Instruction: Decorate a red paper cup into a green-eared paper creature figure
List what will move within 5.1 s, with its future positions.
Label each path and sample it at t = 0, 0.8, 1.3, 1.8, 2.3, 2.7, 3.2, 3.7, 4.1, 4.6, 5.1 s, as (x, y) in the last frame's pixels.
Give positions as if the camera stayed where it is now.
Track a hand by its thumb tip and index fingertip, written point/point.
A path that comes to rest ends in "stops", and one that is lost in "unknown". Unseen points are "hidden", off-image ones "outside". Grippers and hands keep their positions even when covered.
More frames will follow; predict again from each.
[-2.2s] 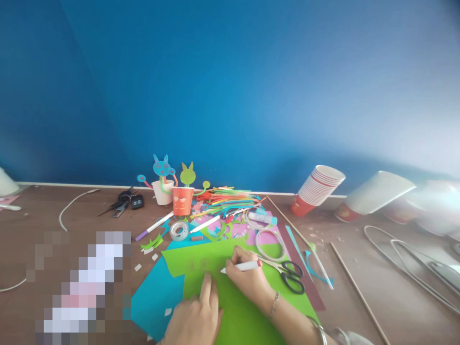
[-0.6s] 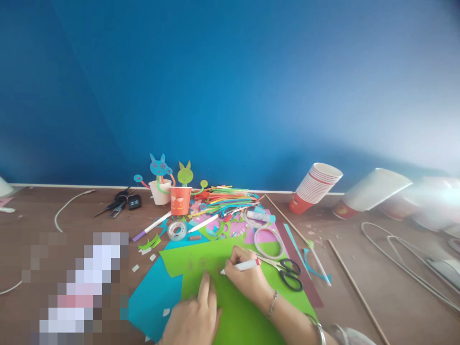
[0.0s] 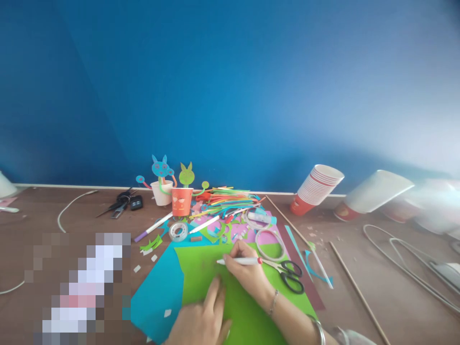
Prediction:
white marker with red end: (240, 261) (237, 264) (238, 265) (238, 263) (239, 264) (238, 265) (237, 255) (233, 266) (233, 266) (230, 265) (230, 262)
left hand: (218, 319)/(224, 287) (217, 321)/(223, 288) (217, 320)/(223, 287) (217, 321)/(223, 288) (218, 320)/(223, 287) (218, 321)/(223, 288) (224, 320)/(229, 289) (205, 309)/(208, 292) (207, 305)/(210, 291) (204, 305)/(209, 294) (202, 305)/(209, 295)
right hand: (225, 257)/(233, 261) (222, 258)/(232, 265) (224, 260)/(233, 267) (224, 258)/(233, 265) (227, 259)/(235, 266) (225, 258)/(234, 266) (220, 251)/(230, 257) (220, 262)/(228, 267) (220, 264)/(228, 268) (217, 261)/(224, 267) (216, 259)/(224, 265)

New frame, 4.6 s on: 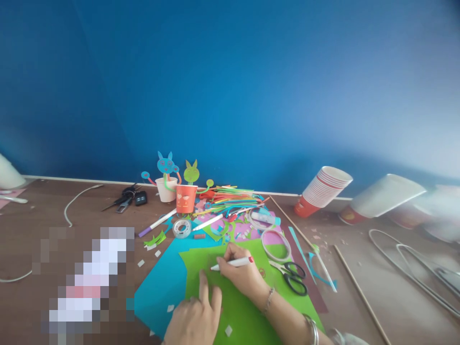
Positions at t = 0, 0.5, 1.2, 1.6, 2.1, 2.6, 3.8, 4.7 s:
white marker with red end: (233, 264) (233, 261) (235, 263) (236, 264) (234, 262) (236, 263) (233, 263) (261, 249)
left hand: (206, 302)/(211, 291) (204, 302)/(211, 292) (205, 302)/(211, 290) (206, 303)/(212, 289) (206, 302)/(211, 291) (205, 303)/(211, 289) (204, 302)/(210, 290) (196, 301)/(203, 286)
right hand: (219, 259)/(227, 266) (219, 257)/(227, 264) (222, 258)/(229, 264) (224, 260)/(230, 265) (221, 256)/(228, 263) (222, 258)/(229, 265) (220, 258)/(229, 265) (246, 239)/(253, 249)

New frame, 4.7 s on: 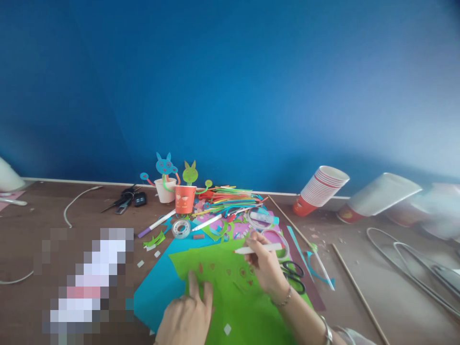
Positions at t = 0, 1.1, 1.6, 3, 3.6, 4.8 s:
white marker with red end: (259, 248) (261, 269) (258, 269) (255, 265) stops
left hand: (196, 300)/(203, 286) (222, 307)/(228, 278) (224, 310)/(228, 279) stops
right hand: (245, 238)/(252, 249) (244, 260)/(254, 270) (242, 262)/(251, 271) (239, 259)/(250, 266) stops

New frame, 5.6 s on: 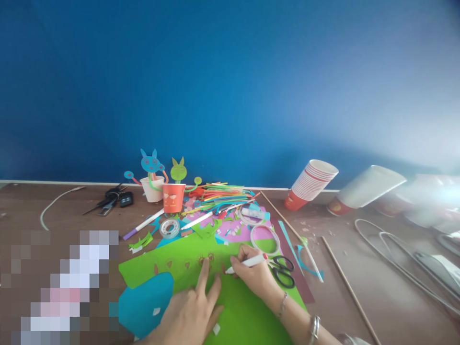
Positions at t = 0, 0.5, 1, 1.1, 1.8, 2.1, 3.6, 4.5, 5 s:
white marker with red end: (247, 264) (247, 265) (245, 265) (245, 265) (244, 261) (244, 261) (246, 262) (249, 265) (257, 259)
left hand: (216, 305)/(220, 276) (213, 307)/(219, 279) (213, 308)/(219, 280) (213, 307)/(219, 279) (214, 307)/(219, 280) (214, 307)/(218, 280) (214, 309)/(218, 281) (212, 306)/(219, 281) (219, 318)/(230, 287)
right hand: (232, 258)/(241, 267) (232, 260)/(242, 268) (231, 261)/(240, 268) (230, 260)/(239, 268) (229, 255)/(238, 264) (228, 254)/(238, 262) (232, 254)/(240, 261) (237, 263)/(243, 268) (242, 254)/(250, 261)

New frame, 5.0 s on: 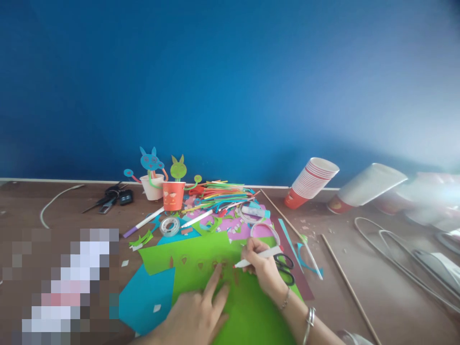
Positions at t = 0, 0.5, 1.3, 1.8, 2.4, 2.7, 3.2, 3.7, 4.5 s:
white marker with red end: (257, 257) (264, 251) (219, 254) (218, 254) (218, 251) (217, 248) (218, 247) (219, 248) (221, 252)
left hand: (219, 315)/(230, 284) (207, 311)/(206, 280) (188, 293)/(193, 272) stops
right hand: (243, 251)/(250, 259) (246, 244)/(254, 253) (204, 252)/(214, 257) (204, 252)/(213, 257) (203, 247)/(211, 254) (203, 245)/(212, 252) (202, 242)/(210, 249) (205, 243)/(214, 250) (211, 250)/(217, 253)

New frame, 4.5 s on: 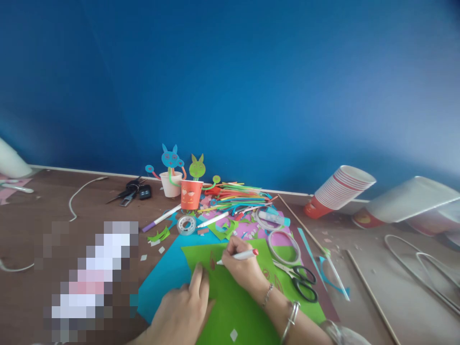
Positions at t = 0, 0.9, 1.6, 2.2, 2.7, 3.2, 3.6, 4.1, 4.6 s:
white marker with red end: (238, 257) (277, 236) (245, 261) (244, 262) (246, 263) (248, 264) (251, 264) (252, 263) (251, 261)
right hand: (227, 254)/(233, 258) (262, 227)/(271, 239) (229, 255)/(240, 262) (229, 258)/(239, 264) (233, 259)/(242, 265) (235, 261)/(245, 265) (237, 260)/(247, 266) (239, 258)/(247, 264) (239, 254)/(246, 261)

